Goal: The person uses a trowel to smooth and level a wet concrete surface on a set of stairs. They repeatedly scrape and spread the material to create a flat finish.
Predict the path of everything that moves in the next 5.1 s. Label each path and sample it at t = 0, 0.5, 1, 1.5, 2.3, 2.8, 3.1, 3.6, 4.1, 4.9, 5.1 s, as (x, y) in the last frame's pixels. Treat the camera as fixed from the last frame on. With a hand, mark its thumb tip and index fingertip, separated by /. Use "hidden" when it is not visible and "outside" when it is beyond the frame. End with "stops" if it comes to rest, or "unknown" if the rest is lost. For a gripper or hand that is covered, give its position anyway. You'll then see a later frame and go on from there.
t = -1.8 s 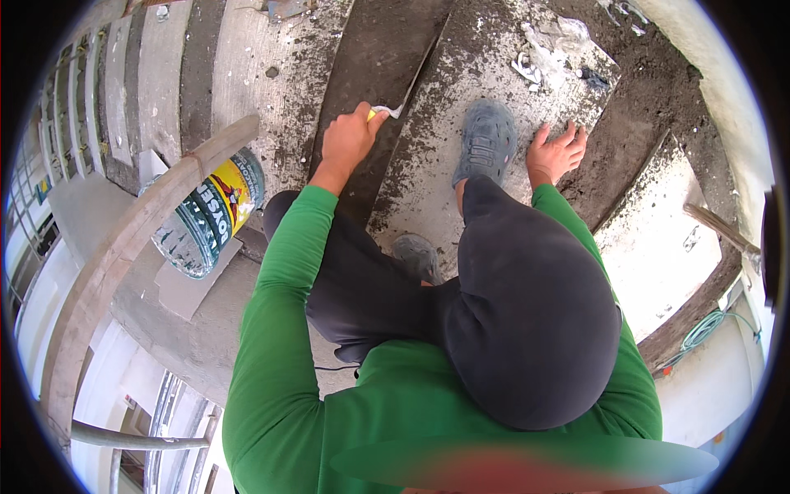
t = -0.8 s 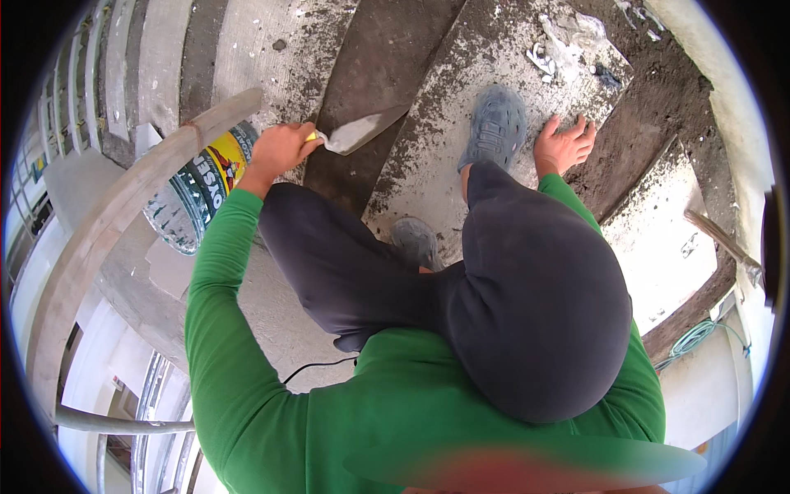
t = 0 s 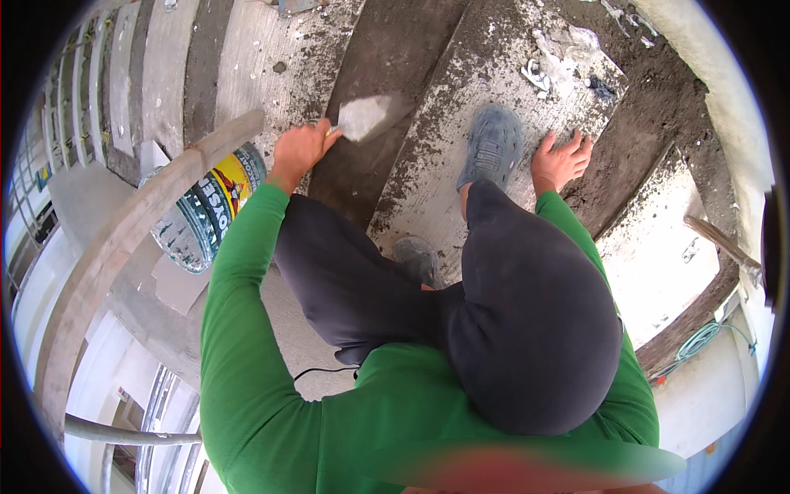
steel trowel with yellow and black handle: (355, 120) (368, 134) (392, 51) (389, 75) (386, 73) (411, 48) (407, 17) (405, 7) outside outside (454, 72)
left hand: (339, 135)/(319, 133) (352, 164)/(345, 155) (379, 81)/(373, 81) (392, 106)/(379, 105) (399, 96)/(386, 96) (414, 73)/(400, 74) (408, 48)/(393, 48) (405, 41)/(390, 40) (419, 22)/(403, 21) (430, 4)/outside (419, 99)/(424, 78)

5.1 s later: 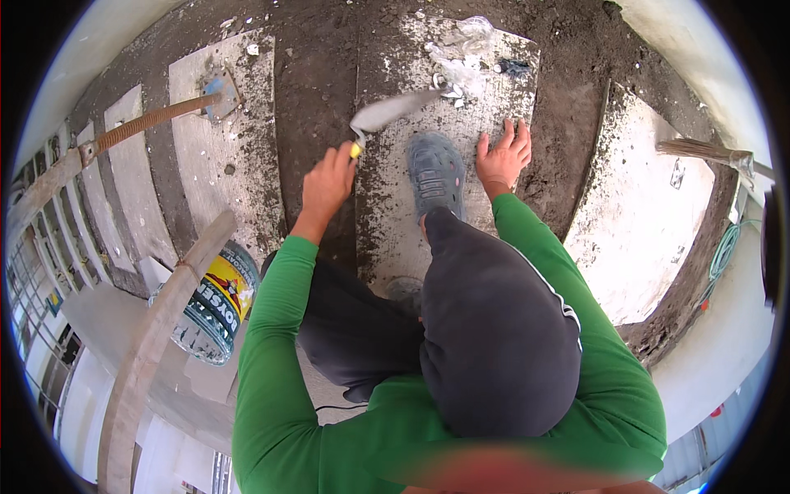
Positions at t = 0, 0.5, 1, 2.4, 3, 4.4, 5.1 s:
steel trowel with yellow and black handle: (373, 119) (398, 100) (332, 35) (307, 146) (332, 115) (355, 250) (342, 243)
left hand: (352, 156)/(348, 136) (353, 131)/(362, 111) (330, 57)/(324, 41) (345, 142)/(346, 147) (371, 94)/(364, 100) (414, 295)/(410, 281) (405, 308)/(401, 286)

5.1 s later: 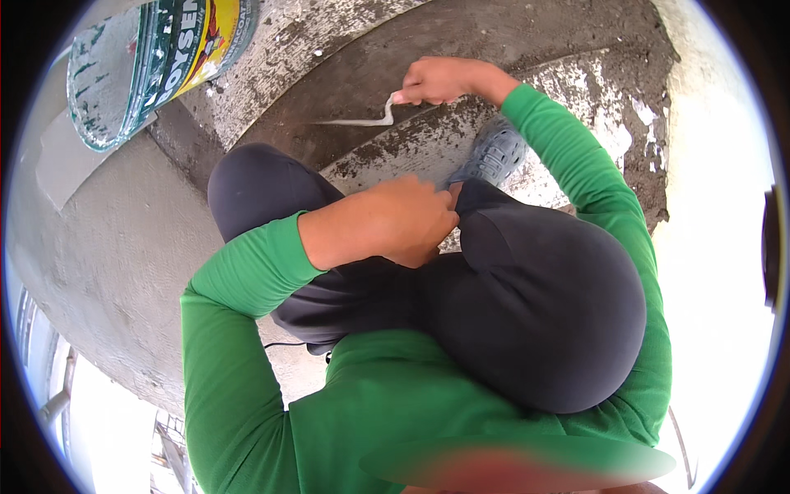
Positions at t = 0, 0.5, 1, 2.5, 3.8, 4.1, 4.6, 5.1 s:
steel trowel with yellow and black handle: (377, 121) (455, 102) (476, 84) (433, 98) (460, 88) (414, 122) (420, 110) (429, 90)
left hand: (425, 250)/(431, 225) (355, 224)/(358, 190) (294, 218)/(299, 186) (300, 172)/(303, 123) (279, 190)/(276, 143) (278, 187)/(274, 139) (282, 183)/(280, 134) (290, 173)/(288, 121)
right hand: (397, 97)/(426, 102) (470, 82)/(498, 79) (485, 62)/(515, 67) (446, 77)/(473, 73) (492, 98)/(512, 98) (462, 120)/(480, 114) (464, 109)/(485, 105) (472, 96)/(492, 89)

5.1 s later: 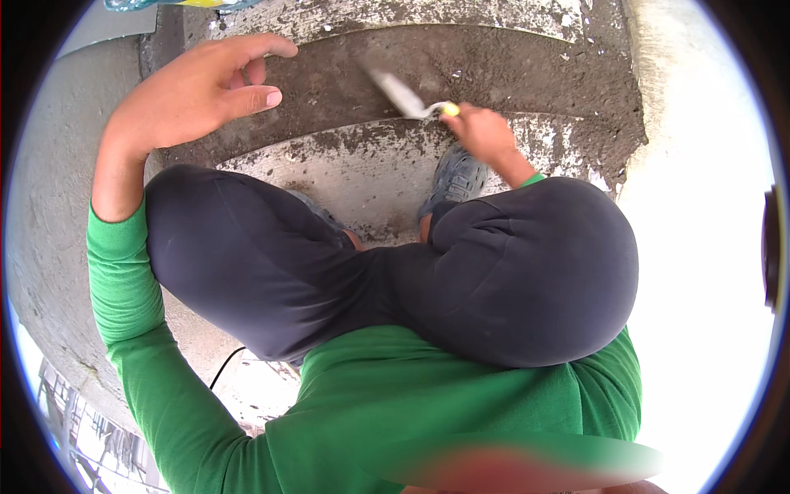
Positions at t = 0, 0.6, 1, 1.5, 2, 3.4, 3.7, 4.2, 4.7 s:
steel trowel with yellow and black handle: (409, 103) (476, 97) (424, 104) (431, 93) (417, 90) (445, 94) (377, 100) (404, 104) (532, 98)
left hand: (264, 99)/(287, 53) (254, 109)/(273, 68) (272, 105)/(292, 59) (247, 120)/(264, 75) (252, 113)/(268, 71) (244, 107)/(258, 66) (267, 91)/(282, 54) (251, 99)/(267, 57) (236, 113)/(251, 70)
right hand: (447, 119)/(466, 121) (493, 116)/(510, 127) (454, 118)/(470, 131) (458, 103)/(475, 121) (450, 97)/(467, 122) (465, 122)/(453, 131) (416, 119)/(407, 132) (450, 123)/(438, 135) (551, 136)/(536, 135)

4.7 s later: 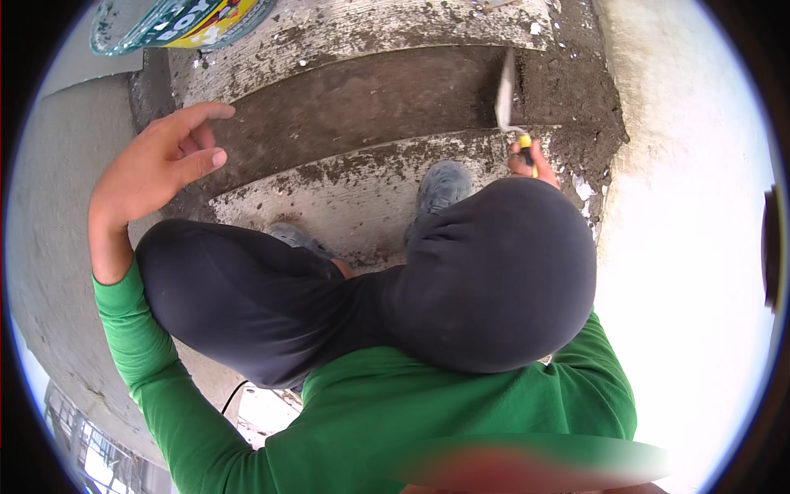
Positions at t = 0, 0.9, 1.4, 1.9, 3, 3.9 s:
steel trowel with yellow and black handle: (505, 111) (531, 113) (543, 110) (436, 85) (447, 128) (464, 129)
left hand: (217, 159)/(228, 116) (220, 157)/(232, 115) (229, 157)/(244, 112) (232, 148)/(246, 104) (225, 159)/(238, 118) (222, 163)/(235, 120)
right hand: (528, 147)/(513, 149) (555, 137)/(549, 138) (569, 133)/(564, 136) (480, 102)/(481, 105) (481, 148)/(481, 154) (494, 148)/(496, 152)

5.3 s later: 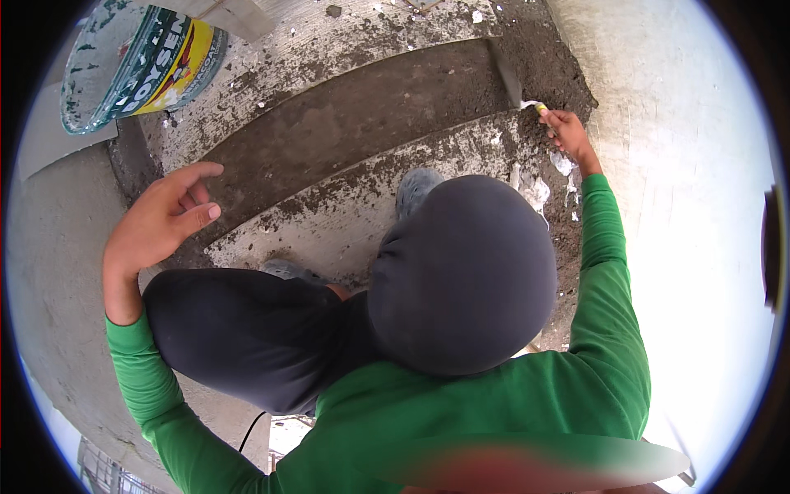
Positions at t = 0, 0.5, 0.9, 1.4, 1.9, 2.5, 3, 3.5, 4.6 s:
steel trowel with yellow and black handle: (516, 95) (479, 103) (446, 114) (474, 110) (513, 96) (510, 105) (532, 94) (429, 114) (441, 120)
left hand: (213, 212)/(216, 172) (235, 211)/(233, 173) (237, 202)/(233, 166) (224, 205)/(222, 171) (206, 216)/(208, 179) (205, 218)/(205, 181) (204, 213)/(206, 177) (215, 198)/(217, 162) (215, 196)/(219, 162)
right hand: (542, 112)/(541, 126) (514, 113)/(523, 127) (486, 130)/(498, 131) (499, 134)/(510, 138) (526, 122)/(535, 131) (523, 130)/(531, 137) (537, 115)/(543, 125) (468, 130)/(472, 134) (473, 136)/(473, 149)

